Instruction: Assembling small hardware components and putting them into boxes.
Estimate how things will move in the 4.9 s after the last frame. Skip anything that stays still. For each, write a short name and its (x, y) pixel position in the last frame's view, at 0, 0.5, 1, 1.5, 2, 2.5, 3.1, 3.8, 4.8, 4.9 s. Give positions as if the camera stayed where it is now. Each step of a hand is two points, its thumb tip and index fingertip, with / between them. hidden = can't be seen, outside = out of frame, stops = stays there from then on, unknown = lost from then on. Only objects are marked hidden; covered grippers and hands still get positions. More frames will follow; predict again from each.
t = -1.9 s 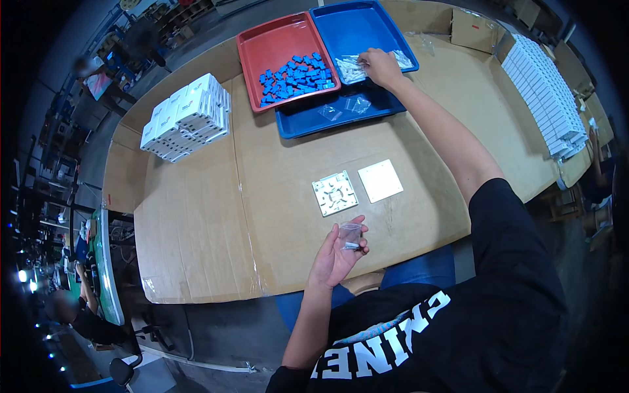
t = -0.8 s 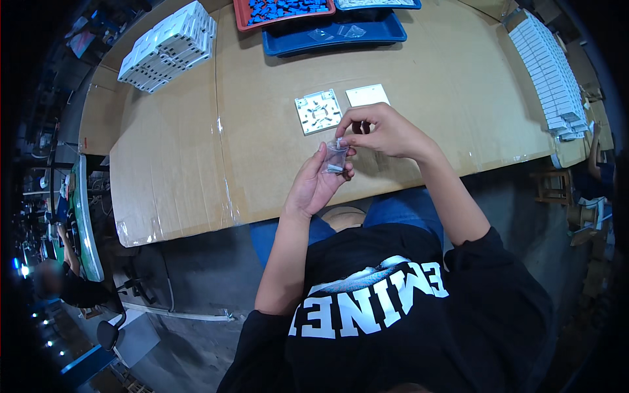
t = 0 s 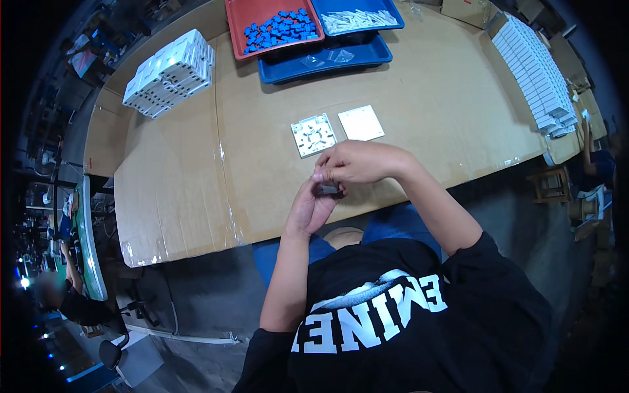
small clear zip bag: (327, 188) (327, 181) (330, 182) (328, 184) (329, 178) (331, 179) (334, 182) (336, 174) (332, 179) (332, 179)
thin translucent sleeve: hidden hidden hidden outside (365, 105) (338, 158) (330, 175) hidden hidden hidden
left hand: (311, 169)/(332, 163) (309, 169)/(337, 167) (313, 172)/(340, 168) (311, 172)/(338, 167) (311, 167)/(338, 160) (315, 166)/(343, 164) (319, 166)/(341, 166) (331, 176)/(339, 173) (317, 177)/(317, 171) (317, 177)/(317, 171)
right hand: (317, 180)/(335, 187) (330, 120)/(333, 125) (339, 27)/(336, 24) outside (375, 104)/(372, 102) (352, 151)/(351, 148) (336, 172)/(335, 169) (343, 168)/(342, 158) (340, 170)/(337, 166) (341, 170)/(337, 166)

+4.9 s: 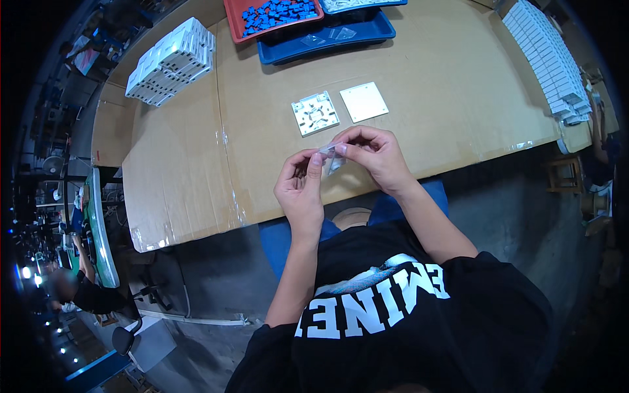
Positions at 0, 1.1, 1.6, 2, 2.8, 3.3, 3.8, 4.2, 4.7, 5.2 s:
small clear zip bag: (331, 158) (329, 160) (333, 168) (332, 167) (334, 167) (330, 166) (326, 173) (324, 173) (323, 156) (332, 154)
left hand: (316, 156)/(316, 151) (318, 160)/(316, 155) (322, 165)/(321, 159) (320, 164)/(319, 158) (323, 163)/(323, 159) (321, 164)/(323, 160) (322, 169)/(321, 169) (313, 164)/(324, 165) (307, 160)/(312, 153) (315, 162)/(319, 160)
right hand: (340, 149)/(337, 145) (337, 155)/(332, 148) (334, 160)/(330, 155) (333, 162)/(331, 157) (335, 161)/(334, 160) (334, 162)/(331, 158) (334, 172)/(330, 169) (332, 170)/(326, 167) (341, 158)/(330, 139) (337, 161)/(330, 139)

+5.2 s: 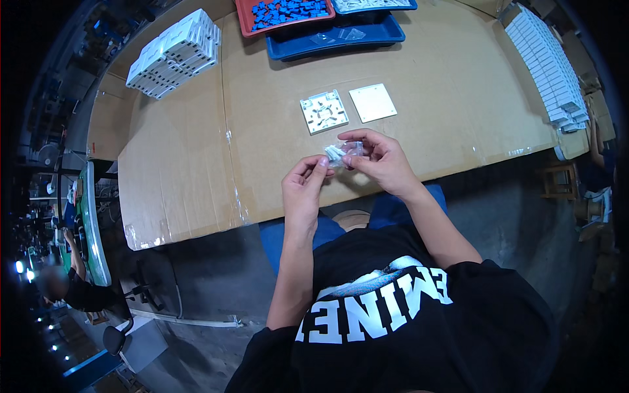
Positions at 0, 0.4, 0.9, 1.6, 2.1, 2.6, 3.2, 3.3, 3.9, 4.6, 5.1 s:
small clear zip bag: (341, 153) (331, 156) (333, 152) (329, 124) (324, 113) (324, 119) stops
blue plastic connector: hidden hidden hidden hidden hidden hidden hidden hidden hidden outside (344, 42)
left hand: (324, 161)/(328, 158) (318, 160)/(314, 151) (318, 161)/(310, 151) (324, 134)/(323, 123) (318, 117)/(317, 109) (312, 124)/(314, 116) (317, 142)/(314, 126) (318, 143)/(314, 126) (318, 145)/(305, 105) (319, 145)/(304, 106) (319, 144)/(300, 103)
right hand: (347, 160)/(340, 138) (347, 157)/(339, 137) (347, 155)/(346, 129) (346, 126)/(342, 118) (338, 111)/(336, 105) (338, 122)/(338, 118) (341, 127)/(341, 123) (342, 125)/(341, 122) outside outside (345, 60)/(357, 48)

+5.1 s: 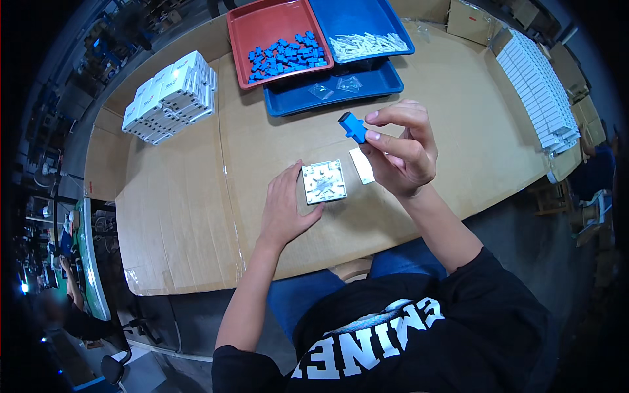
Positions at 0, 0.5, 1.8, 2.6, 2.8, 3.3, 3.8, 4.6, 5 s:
small clear zip bag: (324, 185) (324, 185) (324, 185) (324, 185) (324, 185) (319, 182) (306, 215) (349, 234) (357, 237)
white square box base: (323, 182) (323, 182) (323, 182) (323, 182) (323, 182) (319, 182) (310, 218) (354, 242) (361, 245)
white square box lid: (367, 165) (367, 165) (367, 165) (367, 165) (367, 165) (370, 180) (363, 208) (390, 186) (394, 191)
blue plastic connector: (354, 127) (393, 113) (309, 173) (304, 169) (304, 169) (304, 167) (329, 201) (370, 244) (377, 248)
left hand: (320, 205)/(301, 164) (320, 203)/(300, 163) (321, 203)/(299, 159) (318, 202)/(298, 161) (319, 197)/(294, 161) (336, 196)/(297, 169) (275, 227)/(301, 197) (319, 224)/(364, 216) (327, 225)/(374, 221)
right hand: (352, 140)/(367, 136) (401, 126)/(386, 110) (315, 178)/(313, 168) (348, 168)/(339, 148) (381, 176)/(374, 152) (382, 191)/(379, 174) (372, 194)/(374, 178) (413, 163)/(372, 158) (414, 168)/(372, 165)

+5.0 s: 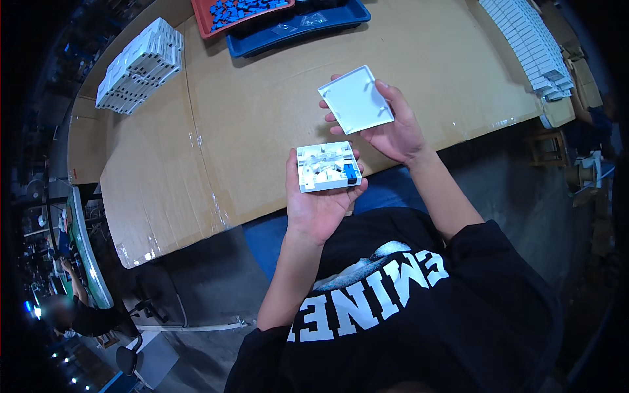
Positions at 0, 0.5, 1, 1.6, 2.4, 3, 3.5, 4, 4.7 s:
white square box base: (328, 166) (330, 168) (330, 168) (327, 167) (325, 167) (323, 171) (316, 178) (311, 179) (307, 184)
white square box lid: (356, 100) (323, 137) (319, 146) (315, 148) (313, 147) (315, 156) (327, 171) (322, 171) (313, 184)
left hand: (293, 152)/(344, 144) (295, 153)/(335, 141) (299, 153)/(331, 140) (301, 148)/(329, 139) (302, 147)/(328, 141) (301, 147)/(328, 142) (294, 146)/(328, 138) (289, 141)/(325, 133) (331, 172)/(331, 153)
right hand: (378, 79)/(334, 84) (329, 141)/(308, 132) (322, 151)/(305, 143) (314, 149)/(304, 149) (310, 148)/(321, 164) (311, 160)/(315, 166) (336, 193)/(310, 155) (339, 206)/(305, 156) (343, 219)/(301, 168)

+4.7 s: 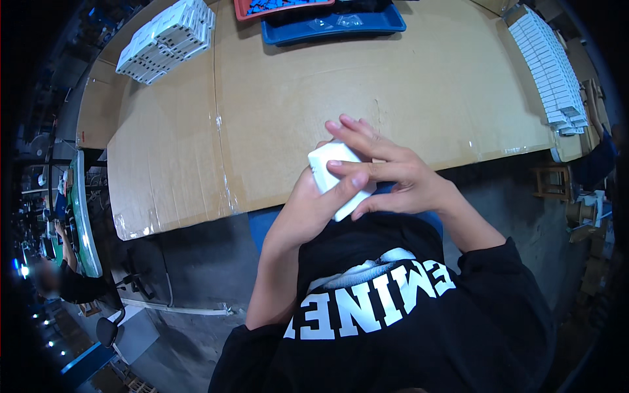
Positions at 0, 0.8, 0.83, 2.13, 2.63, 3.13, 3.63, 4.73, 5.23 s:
white square box base: (336, 181) (341, 189) (341, 189) (338, 177) (336, 179) (334, 175) (334, 176) (339, 172) (326, 153)
white square box lid: (343, 182) (342, 199) (343, 199) (340, 190) (338, 190) (336, 186) (336, 187) (340, 184) (331, 168)
left hand: (358, 173)/(357, 155) (344, 205)/(336, 177) (345, 206)/(337, 178) (339, 198)/(325, 167) (339, 199)/(324, 168) unknown
right hand: (360, 220)/(330, 164) (370, 203)/(361, 180) (369, 203)/(361, 181) (358, 192)/(353, 166) (357, 189)/(350, 167) (353, 189)/(347, 164) (351, 192)/(346, 164) (350, 185)/(347, 162) (351, 173)/(346, 149)

